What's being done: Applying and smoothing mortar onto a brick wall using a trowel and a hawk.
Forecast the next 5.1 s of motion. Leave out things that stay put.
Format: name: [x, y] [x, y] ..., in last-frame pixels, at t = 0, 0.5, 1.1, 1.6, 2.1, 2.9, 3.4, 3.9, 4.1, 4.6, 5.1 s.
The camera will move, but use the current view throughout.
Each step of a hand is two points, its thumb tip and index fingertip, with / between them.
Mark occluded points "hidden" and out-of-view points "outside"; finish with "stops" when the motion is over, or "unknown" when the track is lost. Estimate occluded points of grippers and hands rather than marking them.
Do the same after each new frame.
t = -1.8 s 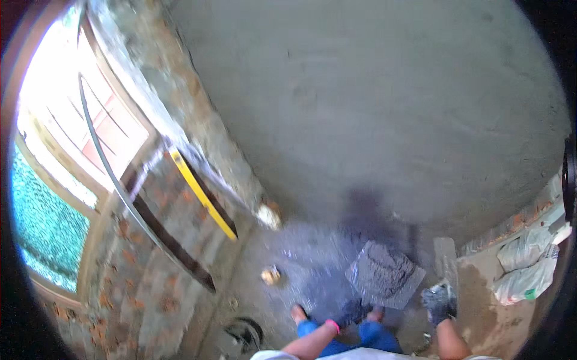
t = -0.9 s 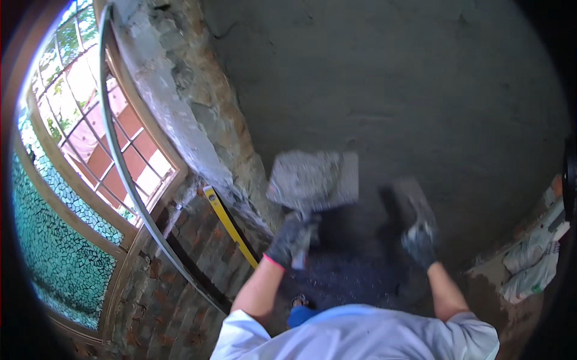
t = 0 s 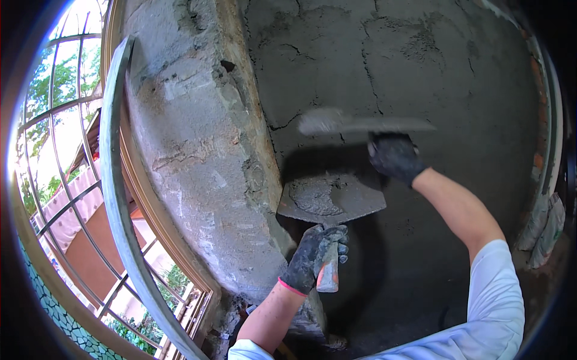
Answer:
plastering hawk with orange handle: [331, 199] [327, 197] [324, 195] [326, 194] [321, 196] [327, 197] [331, 195] [330, 197] [325, 198] [336, 219] [350, 235]
rectangular steel trowel: [368, 124] [303, 45] [303, 33] [300, 20] [288, 4] [310, 55] [319, 74] [318, 80] [321, 110] [321, 104] [335, 148]
left hand: [340, 232]/[348, 227] [342, 230]/[348, 226] [342, 226]/[346, 225] [350, 225]/[351, 227] [346, 228]/[350, 228] [346, 226]/[350, 226] [346, 225]/[350, 224] [347, 227]/[349, 225] [344, 226]/[347, 224] [351, 249]/[353, 246] [364, 268]/[365, 265]
right hand: [375, 146]/[377, 143] [315, 61]/[316, 62] [317, 42]/[316, 41] [301, 31]/[306, 30] [280, 3]/outside [316, 73]/[320, 72] [319, 94]/[326, 95] [319, 101]/[326, 100] [323, 117]/[330, 114] [322, 119]/[328, 119] [337, 163]/[342, 159]

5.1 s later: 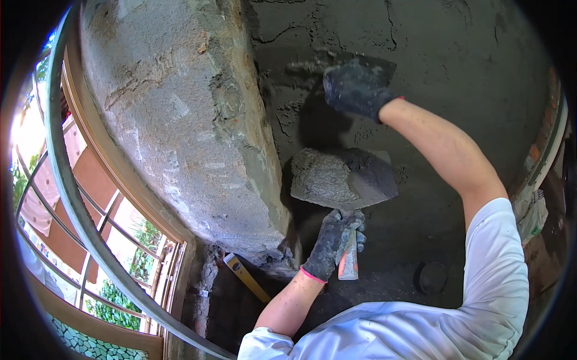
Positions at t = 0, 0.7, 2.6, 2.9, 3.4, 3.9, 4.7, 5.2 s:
plastering hawk with orange handle: [343, 178] [348, 203] [335, 227] [332, 208] [340, 179] [341, 147] [323, 128] [320, 127]
rectangular steel trowel: [331, 72] [324, 67] [348, 141] [365, 188] [347, 118] [412, 161] [336, 51] outside
left hand: [359, 219]/[359, 215] [362, 242]/[362, 238] [349, 259]/[347, 259] [348, 242]/[344, 241] [367, 222]/[363, 218] [355, 208]/[357, 197] [342, 169]/[341, 166] [341, 167]/[345, 163]
right hand: [332, 90]/[338, 86] [330, 97]/[335, 94] [356, 170]/[357, 167] [379, 223]/[381, 218] [368, 163]/[361, 148] [418, 173]/[415, 155] [340, 72]/[345, 72] [346, 0]/[351, 6]

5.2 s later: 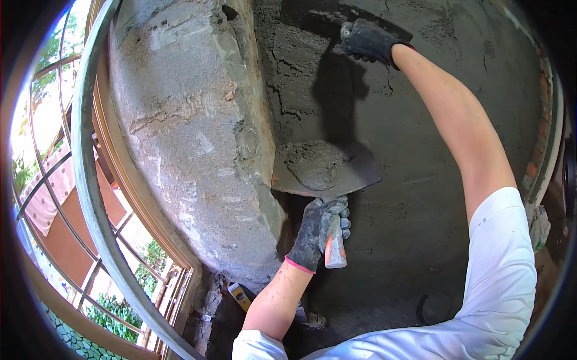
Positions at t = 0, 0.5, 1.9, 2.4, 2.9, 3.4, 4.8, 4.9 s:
plastering hawk with orange handle: [325, 168] [325, 167] [328, 209] [331, 203] [328, 206] [333, 206] [374, 137] [378, 140]
rectangular steel trowel: [345, 20] [326, 73] [306, 102] [326, 81] [320, 4] outside [398, 119] [396, 107]
left hand: [343, 203]/[346, 200] [347, 201]/[349, 199] [344, 241]/[343, 240] [347, 235]/[346, 236] [344, 240]/[345, 240] [348, 239]/[348, 240] [392, 197]/[389, 187] [393, 198]/[390, 187]
right hand: [349, 50]/[353, 55] [345, 95]/[348, 93] [299, 122]/[297, 123] [326, 108]/[333, 104] [321, 27]/[324, 28] [354, 7]/[358, 11] [417, 153]/[413, 137] [415, 141]/[413, 128]

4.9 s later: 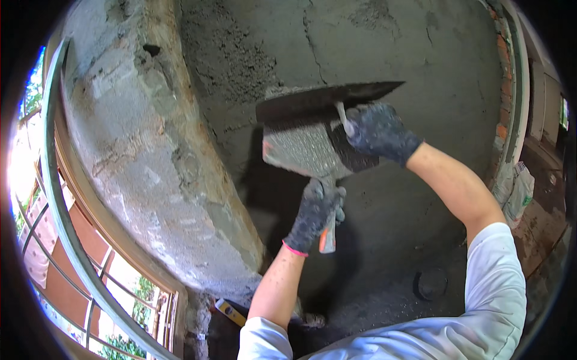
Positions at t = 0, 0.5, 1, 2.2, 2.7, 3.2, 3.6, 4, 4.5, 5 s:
plastering hawk with orange handle: [316, 138] [337, 173] [339, 169] [341, 170] [343, 166] [349, 166] [341, 168] [332, 184] [353, 234] [387, 235]
rectangular steel trowel: [328, 101] [285, 15] [339, 21] [293, 47] [346, 1] [328, 2] [384, 22] [336, 147] [363, 182] [443, 224]
left hand: [341, 192]/[337, 181] [368, 208]/[365, 201] [373, 199]/[368, 199] [373, 198]/[372, 199] [374, 196]/[373, 197] [373, 198]/[374, 200] [374, 197]/[373, 199] [365, 204]/[364, 206] [356, 271]/[357, 268] [394, 266]/[394, 266]
right hand: [354, 131]/[350, 118] [297, 25]/[301, 26] [357, 33]/[357, 29] [309, 57]/[311, 56] [341, 9]/[345, 10] [335, 11]/[337, 11] [383, 16]/[385, 17] [349, 146]/[348, 136] [394, 195]/[388, 200] [454, 247]/[452, 242]

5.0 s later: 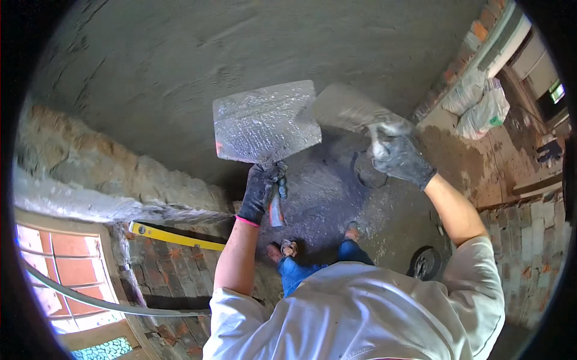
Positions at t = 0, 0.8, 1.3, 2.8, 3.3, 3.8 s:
plastering hawk with orange handle: [267, 121] [334, 203] [347, 204] [341, 199] [294, 156] [252, 131]
rectangular steel trowel: [359, 112] [384, 187] [378, 167] [375, 188] [354, 144] [317, 117]
left hand: [278, 166]/[279, 166] [329, 225]/[327, 226] [340, 220]/[339, 218] [335, 224]/[330, 226] [314, 191]/[312, 199] [273, 183]/[272, 187]
right hand: [375, 150]/[371, 143] [381, 197]/[385, 196] [377, 175]/[374, 170] [368, 207]/[369, 207] [358, 170]/[358, 165] [310, 126]/[306, 110]

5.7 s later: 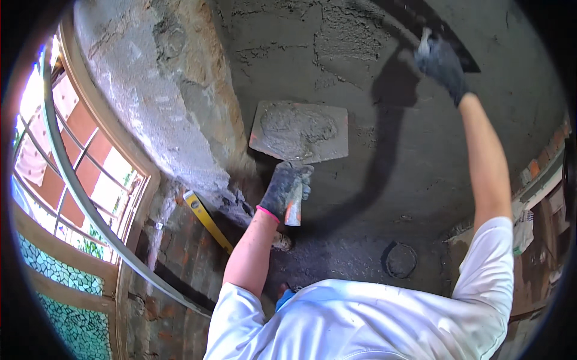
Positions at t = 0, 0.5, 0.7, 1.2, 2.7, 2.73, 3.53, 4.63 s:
plastering hawk with orange handle: [299, 131] [297, 142] [299, 142] [271, 144] [288, 145] [288, 146] [290, 125] [320, 151]
rectangular steel trowel: [426, 27] [369, 153] [358, 131] [296, 99] outside outside [309, 154] [316, 59]
left hand: [312, 170]/[310, 171] [307, 184]/[306, 185] [307, 188]/[306, 189] [280, 180]/[280, 181] [300, 181]/[299, 183] [299, 182]/[300, 183] [301, 181]/[300, 186] [331, 191]/[330, 193]
right hand: [423, 49]/[423, 36] [372, 161]/[369, 149] [358, 144]/[356, 132] [295, 112]/[300, 107] [327, 7]/[332, 3] [333, 8]/[337, 5] [323, 184]/[324, 172] [327, 81]/[333, 74]

